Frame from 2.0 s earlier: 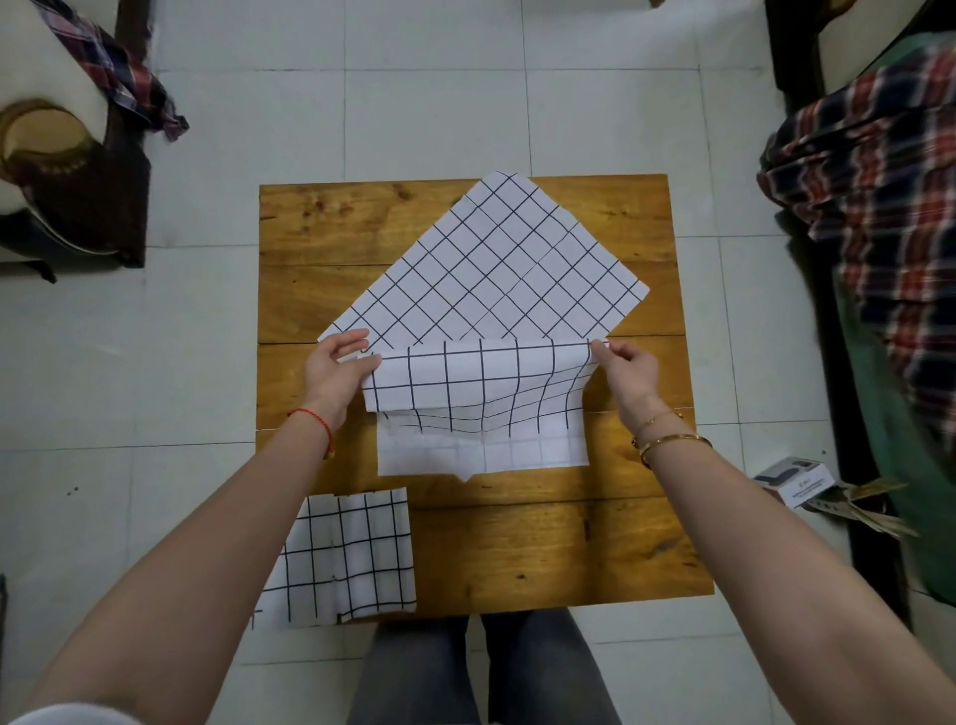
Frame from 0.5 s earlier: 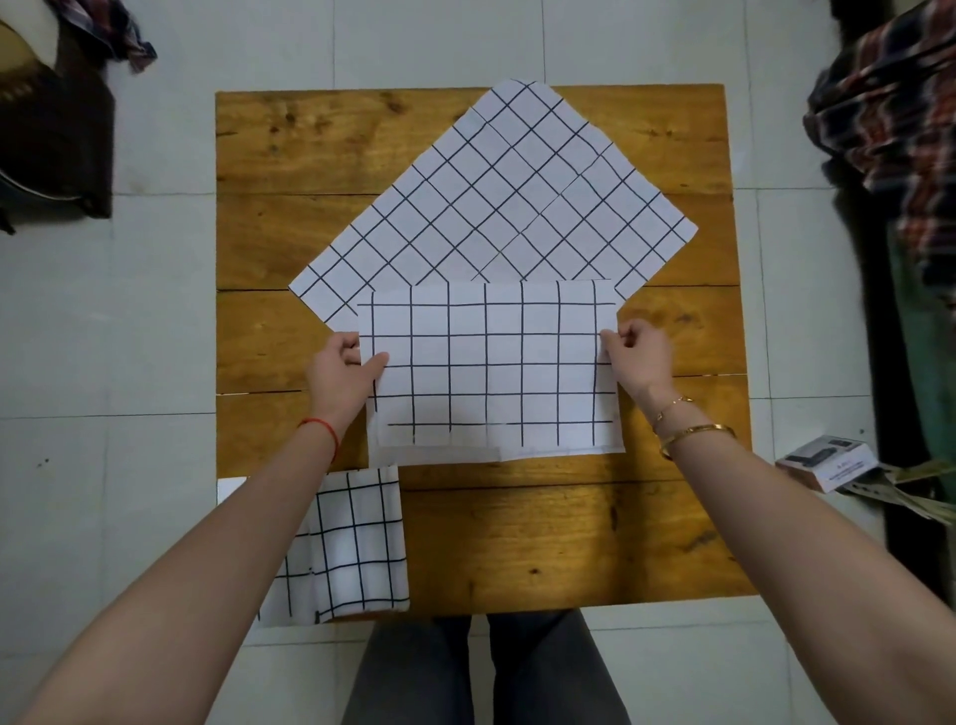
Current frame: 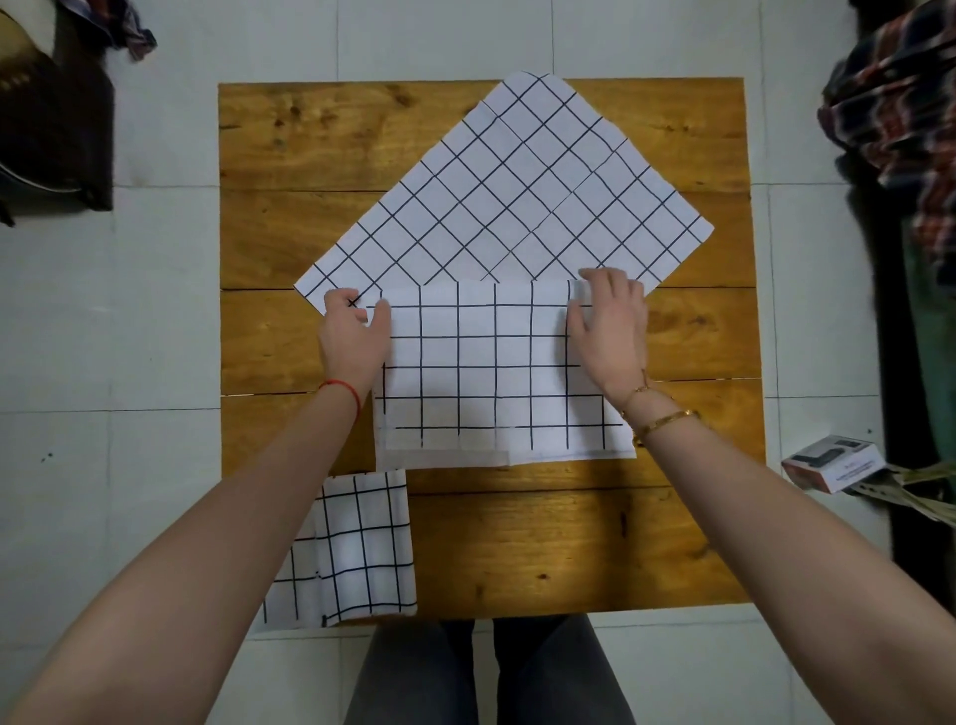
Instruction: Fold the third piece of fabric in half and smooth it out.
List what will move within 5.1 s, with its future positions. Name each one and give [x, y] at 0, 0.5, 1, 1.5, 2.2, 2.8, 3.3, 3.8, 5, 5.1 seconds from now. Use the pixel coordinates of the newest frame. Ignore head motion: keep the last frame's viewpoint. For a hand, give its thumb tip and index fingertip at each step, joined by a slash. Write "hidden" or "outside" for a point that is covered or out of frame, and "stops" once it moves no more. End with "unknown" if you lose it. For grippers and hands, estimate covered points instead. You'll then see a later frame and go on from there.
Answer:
white grid-patterned cloth with faded lines: [500, 372] [502, 372] [498, 347] [491, 344] [494, 345] [492, 346] [493, 346] [494, 348] [514, 348] [526, 344]
left hand: [379, 299]/[355, 294] [391, 287]/[377, 311] [385, 273]/[366, 294] [390, 281]/[369, 254] [404, 325]/[394, 267] [405, 327]/[394, 270] [388, 321]/[359, 305] [382, 332]/[367, 365] [496, 335]/[489, 296] [522, 338]/[513, 294]
right hand: [579, 301]/[584, 275] [619, 270]/[639, 290] [622, 265]/[629, 269] [601, 256]/[627, 246] [415, 307]/[416, 272] [594, 294]/[616, 260] [534, 328]/[543, 277] [496, 363]/[507, 303] [492, 333]/[509, 299] [542, 308]/[535, 311]

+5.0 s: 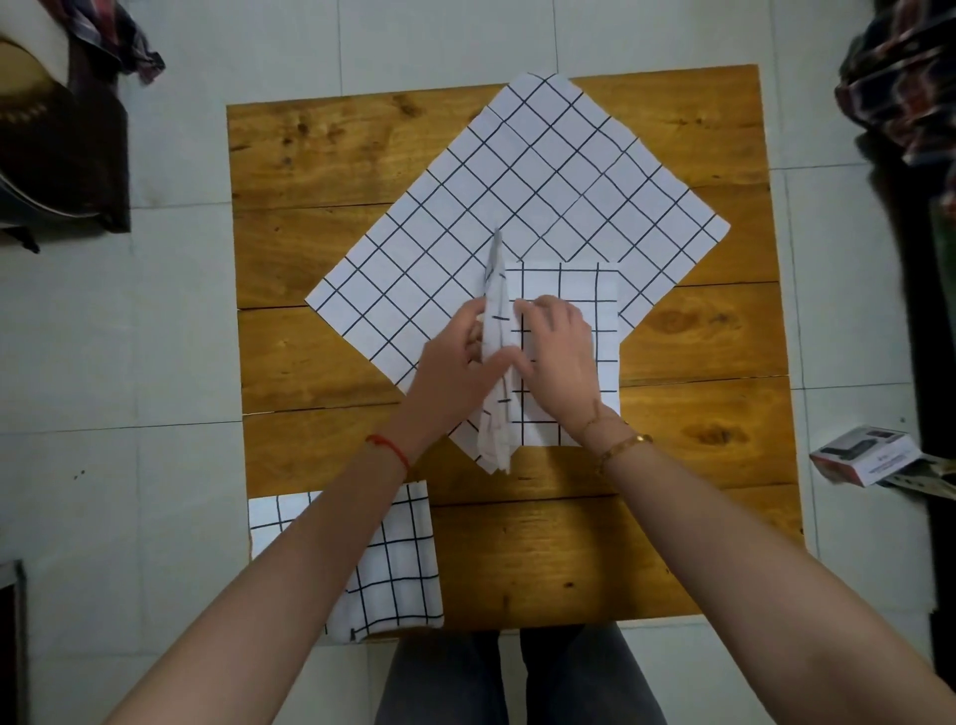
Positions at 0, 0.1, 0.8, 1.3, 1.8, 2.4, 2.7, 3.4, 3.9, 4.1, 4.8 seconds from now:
white grid-patterned cloth with faded lines: [530, 356] [543, 352] [554, 353] [558, 353] [554, 352] [554, 350] [552, 351] [553, 351] [554, 353] [554, 353] [532, 348]
left hand: [512, 345]/[504, 306] [539, 346]/[527, 302] [484, 380]/[495, 340] [487, 329]/[498, 271] [495, 339]/[489, 270] [491, 345]/[490, 299] [478, 405]/[487, 360] [479, 418]/[490, 387] [494, 356]/[484, 351] [497, 354]/[491, 352] [480, 348]/[482, 356]
right hand: [507, 341]/[523, 306] [557, 314]/[550, 316] [613, 336]/[620, 341] [521, 318]/[518, 271] [575, 310]/[588, 261] [537, 336]/[533, 300] [537, 337]/[532, 294] [582, 306]/[580, 283] [614, 348]/[622, 354] [608, 347]/[615, 351] [596, 338]/[591, 347]

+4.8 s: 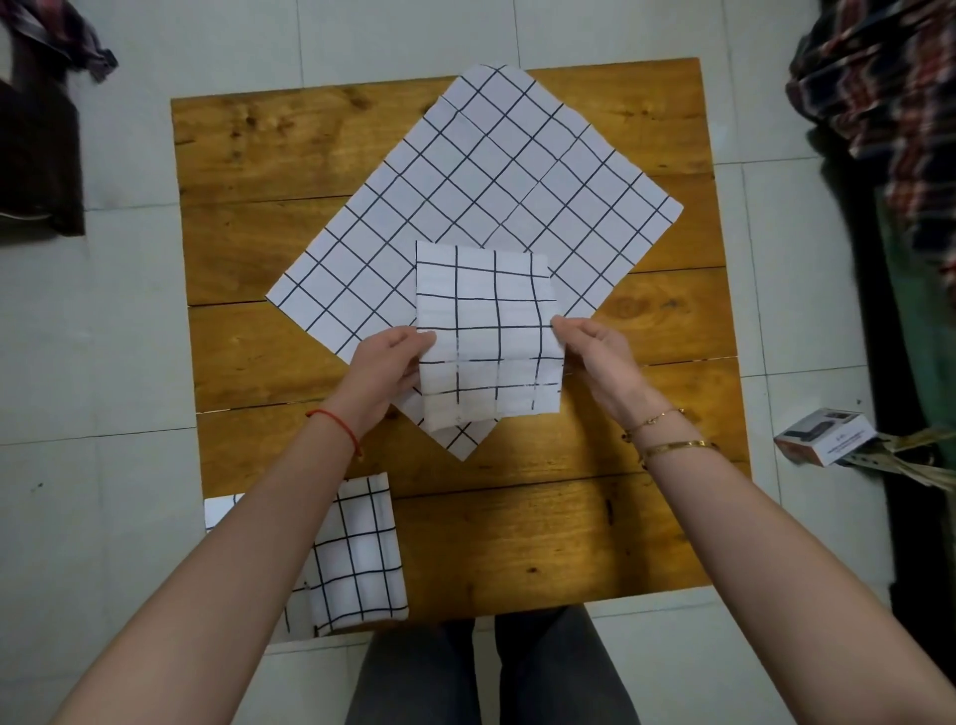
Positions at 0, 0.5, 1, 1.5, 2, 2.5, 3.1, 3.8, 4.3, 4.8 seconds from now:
white grid-patterned cloth with faded lines: [487, 335] [491, 321] [498, 343] [493, 354] [497, 355] [493, 350] [490, 357] stops
left hand: [434, 337]/[437, 344] [436, 330]/[419, 318] [416, 296]/[421, 304] [446, 370]/[427, 329] [436, 341]/[430, 336] [444, 356]/[429, 323] [429, 364]/[425, 330] [435, 379]/[427, 325] [436, 379]/[429, 328] [433, 375]/[417, 374]
right hand: [549, 324]/[545, 332] [565, 307]/[569, 312] [576, 269]/[578, 292] [541, 330]/[550, 311] [558, 318]/[551, 326] [558, 318]/[557, 312] [533, 334]/[551, 320] [466, 363]/[460, 320] [540, 332]/[546, 304] [521, 317]/[513, 304]

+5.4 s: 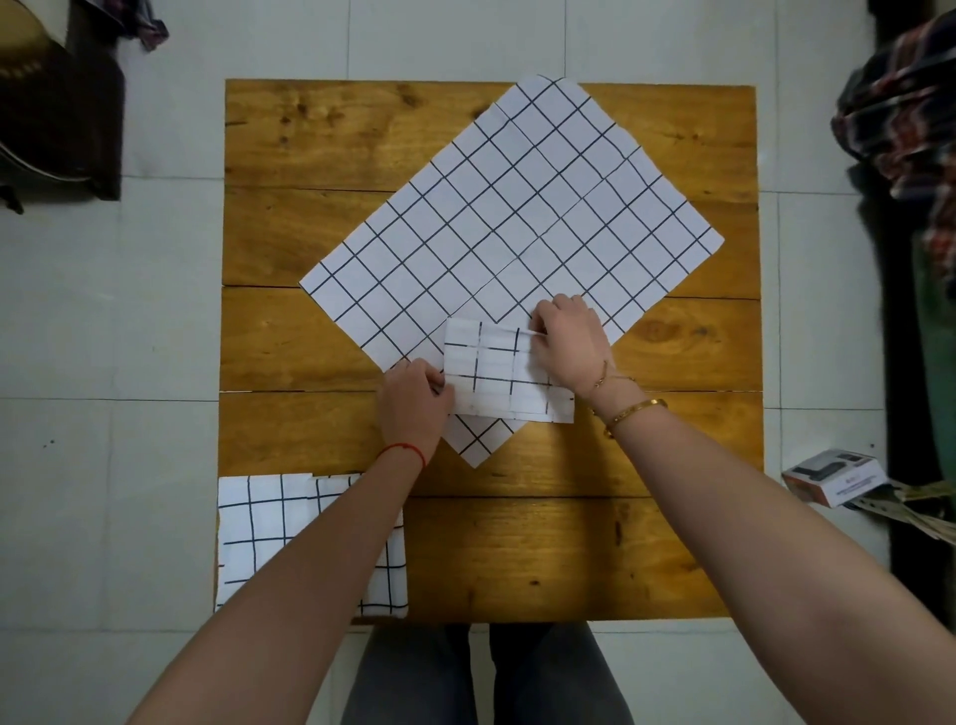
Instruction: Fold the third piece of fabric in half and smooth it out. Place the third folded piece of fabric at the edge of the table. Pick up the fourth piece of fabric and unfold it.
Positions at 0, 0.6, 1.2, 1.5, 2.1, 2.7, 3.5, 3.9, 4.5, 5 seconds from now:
white grid-patterned cloth with faded lines: [509, 371] [492, 414] [476, 466] [468, 525] [449, 543] stops
white grid-patterned cloth: [511, 262] [511, 262] [511, 262] [511, 262] [511, 262] [511, 262] [511, 262] [516, 254] [520, 228] [511, 239]
left hand: [448, 383]/[443, 381] [426, 389]/[416, 373] [434, 463]/[436, 463] [425, 526]/[424, 501] [413, 562]/[403, 521] [369, 513]/[377, 482] [322, 345]/[329, 303] [340, 333]/[345, 291] [325, 271]/[324, 272] [227, 171]/[226, 157]
right hand: [545, 331]/[539, 324] [538, 396]/[542, 385] [527, 487]/[527, 469] [519, 532]/[523, 549] [499, 553]/[498, 557] [529, 493]/[532, 497] [465, 451]/[476, 409] [494, 388]/[490, 384] [561, 316]/[573, 297] [775, 244]/[846, 316]

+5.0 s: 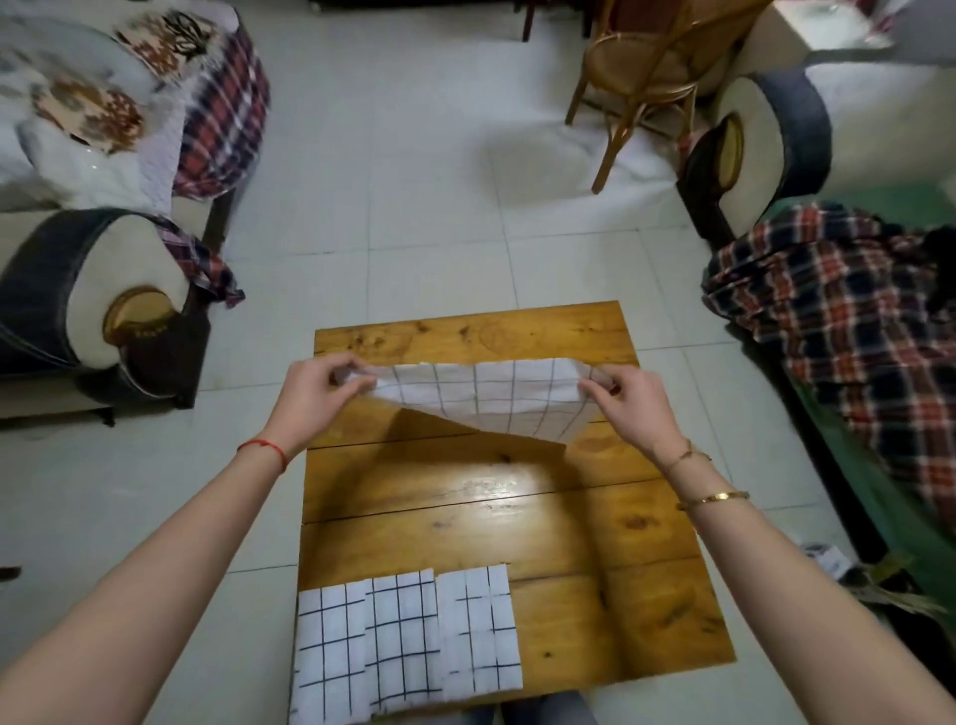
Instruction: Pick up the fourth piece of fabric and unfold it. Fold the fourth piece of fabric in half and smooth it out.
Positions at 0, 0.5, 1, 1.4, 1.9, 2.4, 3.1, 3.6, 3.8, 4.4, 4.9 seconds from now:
white grid-patterned cloth: [485, 395] [504, 398] [508, 429] [508, 451] [506, 470] [492, 449] [497, 460] [493, 464] stops
left hand: [374, 381]/[375, 377] [359, 378]/[370, 370] [327, 415]/[330, 394] [347, 380]/[354, 368] [389, 352]/[397, 344] [387, 366]/[396, 359] [412, 509]/[424, 501] [413, 479]/[427, 463] [425, 452]/[429, 428] stops
right hand: [583, 382]/[605, 403] [672, 367]/[680, 390] [709, 385]/[703, 394] [679, 351]/[674, 356] [614, 343]/[610, 351] [597, 359]/[590, 364] [593, 459]/[577, 469] [562, 452]/[559, 445] [513, 429]/[508, 417] [462, 446]/[463, 421] [545, 427]/[557, 404]

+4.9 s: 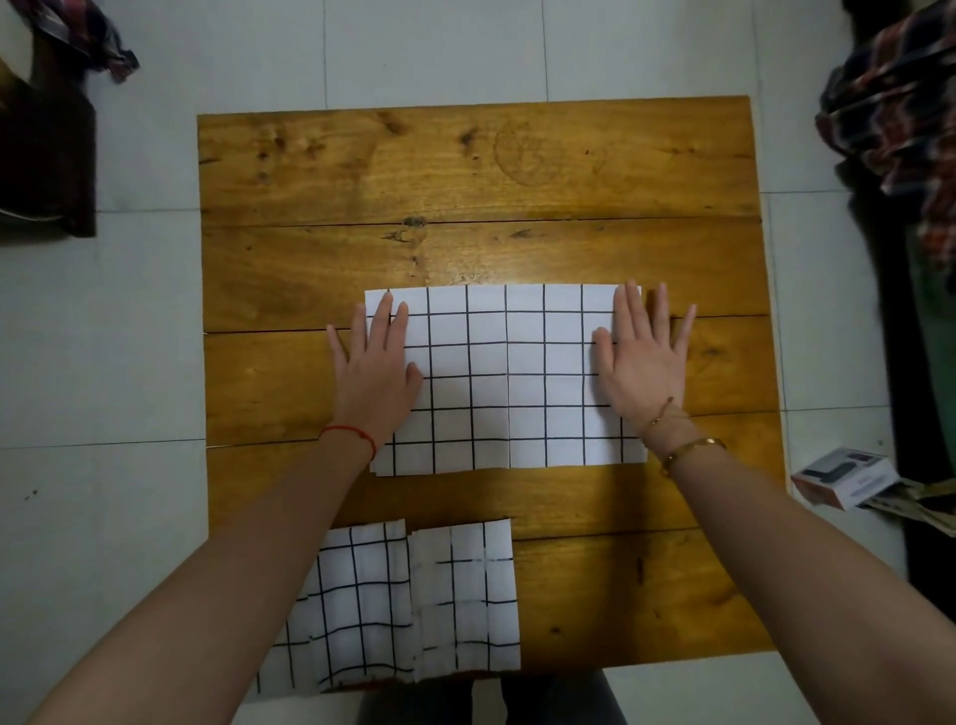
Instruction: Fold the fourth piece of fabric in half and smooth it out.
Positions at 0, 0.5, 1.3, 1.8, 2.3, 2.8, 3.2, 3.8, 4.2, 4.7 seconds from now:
white grid-patterned cloth: [506, 378] [506, 377] [502, 370] [467, 372] [399, 423] [497, 466] [595, 632] [533, 444] [511, 362] [498, 372]
left hand: [408, 361]/[398, 306] [434, 384]/[443, 355] [491, 387]/[490, 367] [495, 332]/[473, 321] [438, 369]/[454, 383] [237, 421]/[229, 392] [142, 655]/[186, 546] [347, 259]/[348, 227] [393, 280]/[402, 266] [415, 409]/[432, 403]
right hand: [601, 328]/[624, 288] [643, 348]/[657, 346] [621, 354]/[630, 357] [549, 347]/[531, 332] [529, 276]/[522, 266] [771, 304]/[768, 295] outside [738, 222]/[738, 224] [630, 248]/[636, 259] [606, 411]/[578, 399]

